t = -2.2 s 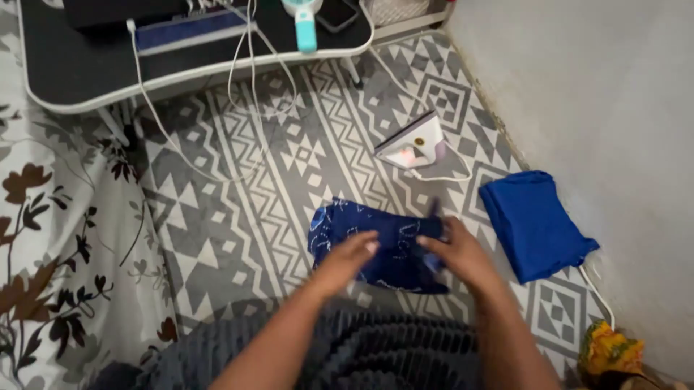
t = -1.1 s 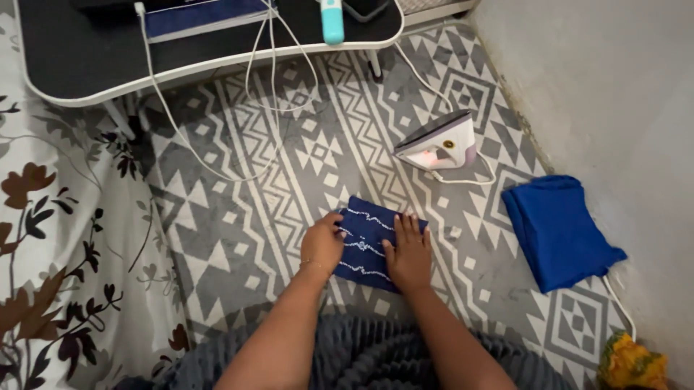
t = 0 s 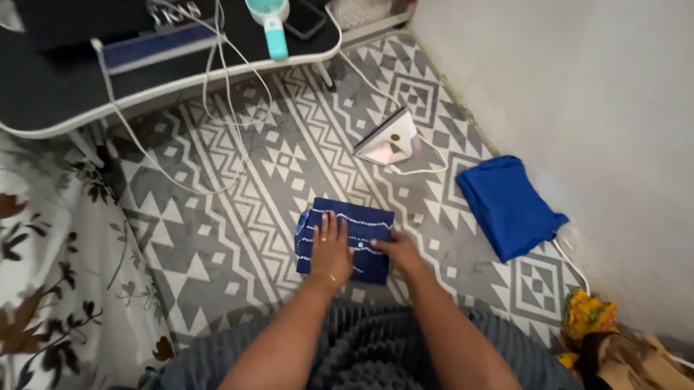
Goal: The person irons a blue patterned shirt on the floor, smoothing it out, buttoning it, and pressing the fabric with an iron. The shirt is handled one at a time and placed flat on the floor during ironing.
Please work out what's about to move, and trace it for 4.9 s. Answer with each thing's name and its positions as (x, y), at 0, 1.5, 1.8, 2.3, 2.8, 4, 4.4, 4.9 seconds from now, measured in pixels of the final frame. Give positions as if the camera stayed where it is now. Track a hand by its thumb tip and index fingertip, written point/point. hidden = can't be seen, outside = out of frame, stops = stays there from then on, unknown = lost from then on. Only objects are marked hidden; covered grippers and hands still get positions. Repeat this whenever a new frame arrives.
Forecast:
blue patterned shirt: (347, 241) (549, 193) (544, 208) (544, 215) stops
dark brown and tan clothing: (629, 364) (629, 364) (629, 364) outside hidden hidden hidden hidden
left hand: (351, 251)/(341, 220) (506, 186)/(496, 177) (494, 207)/(477, 196) (396, 285)/(389, 271) (423, 312)/(416, 294) (435, 366)/(442, 345) (426, 344)/(431, 321) outside
right hand: (375, 240)/(380, 234) (551, 215)/(558, 210) (542, 240)/(549, 236) outside outside outside unknown

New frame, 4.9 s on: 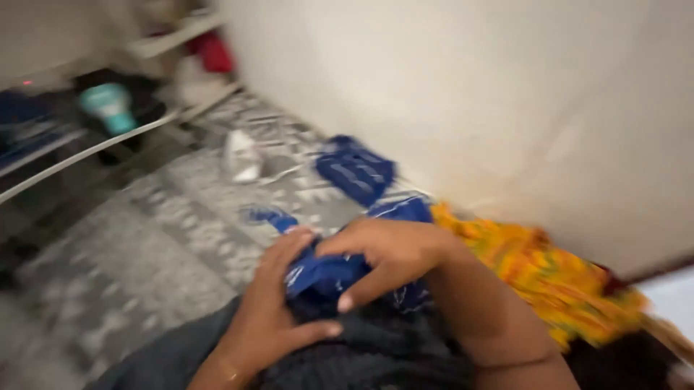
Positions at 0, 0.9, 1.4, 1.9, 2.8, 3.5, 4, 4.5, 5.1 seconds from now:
blue patterned shirt: (342, 265) (284, 203) (254, 200) (297, 243) (252, 262) (208, 285) (270, 269) (262, 269) (229, 249)
left hand: (334, 325)/(303, 238) (166, 205)/(136, 196) (105, 186)/(128, 176) (256, 234)/(244, 224) (182, 261)/(194, 258) (149, 269)/(175, 255) (330, 323)/(337, 302) (186, 252)/(199, 246) (104, 263)/(122, 256)
right hand: (347, 300)/(325, 275) (360, 93)/(367, 95) (344, 99)/(353, 110) (265, 267)/(267, 266) (275, 257)/(269, 249) (301, 312)/(300, 308) (238, 253)/(236, 250) (283, 199)/(282, 201) (374, 168)/(365, 182)

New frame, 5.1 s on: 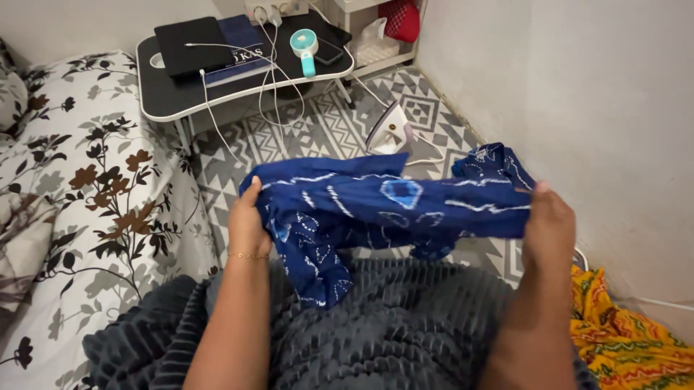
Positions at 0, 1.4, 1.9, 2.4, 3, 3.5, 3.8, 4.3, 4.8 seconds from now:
blue patterned shirt: (363, 211) (466, 221) (388, 242) (370, 221) (362, 211) (360, 214) (363, 216) (354, 219) (350, 205)
white and purple iron: (389, 131) (389, 131) (389, 131) (389, 131) (389, 131) (391, 144) (386, 181) (329, 173) (365, 172)
left hand: (255, 179)/(267, 179) (350, 174)/(346, 161) (296, 166)/(292, 166) (321, 191)/(315, 187) (321, 183)/(313, 178) (317, 182)/(314, 179) (316, 184)/(312, 176) (310, 196)/(295, 183) (312, 170)/(298, 172)
right hand: (545, 187)/(522, 198) (616, 117)/(616, 121) (451, 175)/(466, 197) (417, 184)/(425, 192) (400, 150)/(413, 141) (399, 147)/(402, 136) (387, 183)/(393, 174) (328, 176)/(336, 166) (363, 172)/(374, 160)

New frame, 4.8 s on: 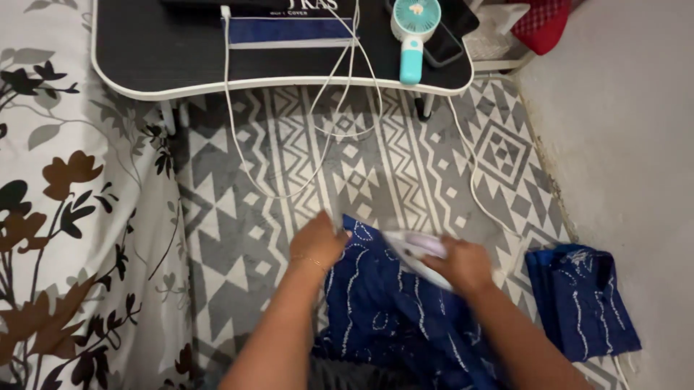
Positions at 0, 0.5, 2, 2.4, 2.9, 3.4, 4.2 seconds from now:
blue patterned shirt: (396, 316) (410, 322) (404, 325) (411, 324) (421, 334) (406, 327) (419, 333)
white and purple iron: (421, 256) (420, 267) (416, 256) (456, 281) (461, 293) (418, 257) (475, 286)
left hand: (349, 236)/(325, 225) (376, 302)/(357, 302) (350, 238)/(333, 229) (362, 254)/(345, 227) (358, 252)/(346, 239) (344, 232)/(328, 206) (360, 245)/(346, 222)
right hand: (421, 259)/(439, 243) (424, 275)/(438, 261) (418, 261)/(436, 245) (462, 288)/(477, 269) (467, 298)/(481, 276) (415, 267)/(435, 256) (471, 288)/(493, 274)

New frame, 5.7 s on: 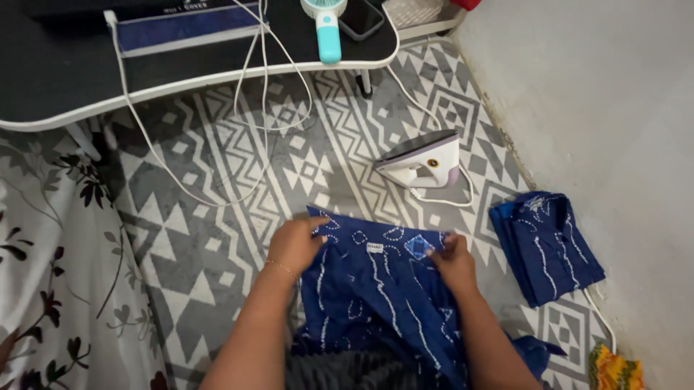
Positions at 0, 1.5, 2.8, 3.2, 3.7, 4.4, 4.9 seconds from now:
blue patterned shirt: (380, 292) (375, 291) (360, 296) (360, 296) (379, 294) (361, 291) (363, 290)
white and purple iron: (423, 164) (423, 164) (339, 228) (329, 227) (433, 230) (305, 215) (400, 156)
left hand: (324, 239)/(327, 221) (303, 234)/(291, 228) (270, 240)/(264, 233) (272, 232)/(264, 231) (281, 234)/(277, 228) (255, 208)/(252, 206) (297, 234)/(286, 225)
right hand: (430, 252)/(448, 244) (425, 222)/(431, 217) (340, 241)/(345, 224) (332, 240)/(333, 221) (429, 240)/(437, 226) (304, 221)/(313, 200) (405, 166)/(406, 159)

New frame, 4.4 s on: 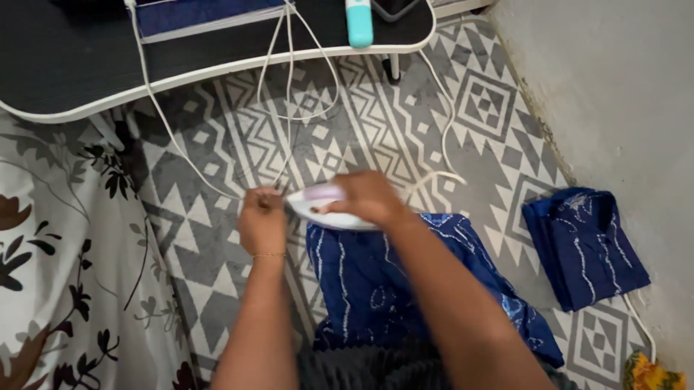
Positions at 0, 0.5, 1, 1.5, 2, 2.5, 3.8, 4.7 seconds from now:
blue patterned shirt: (385, 287) (387, 286) (399, 293) outside hidden outside outside outside
white and purple iron: (329, 206) (433, 144) (434, 156) stops
left hand: (277, 196)/(274, 193) (319, 224)/(308, 214) (327, 234)/(325, 217) outside/(422, 382) unknown
right hand: (327, 212)/(337, 189) (437, 155)/(438, 148) (451, 229)/(469, 212) (547, 328)/(556, 318) unknown

